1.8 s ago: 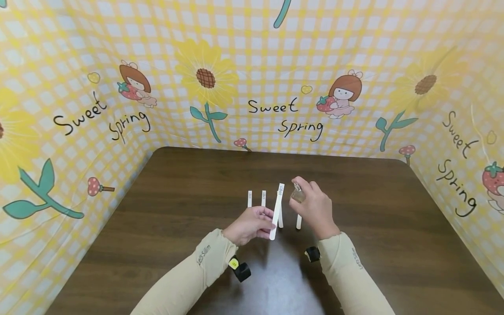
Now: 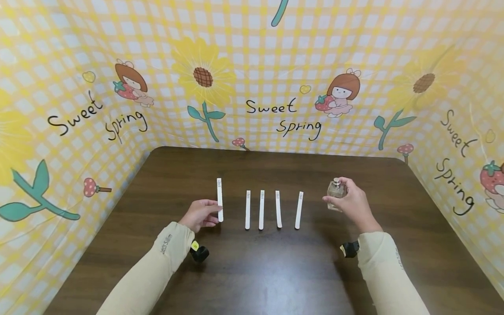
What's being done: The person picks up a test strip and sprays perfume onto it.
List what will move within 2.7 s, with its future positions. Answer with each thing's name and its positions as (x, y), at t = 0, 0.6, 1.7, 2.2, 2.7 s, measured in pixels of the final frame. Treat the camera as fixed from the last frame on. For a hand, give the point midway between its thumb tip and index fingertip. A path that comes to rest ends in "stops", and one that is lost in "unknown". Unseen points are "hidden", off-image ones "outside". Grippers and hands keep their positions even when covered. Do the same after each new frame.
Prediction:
white paper test strip: (220, 199) (225, 203) (226, 209) stops
clear glass perfume bottle: (336, 193) (335, 204) (333, 211) stops
right hand: (322, 189) (322, 200) (320, 207) stops

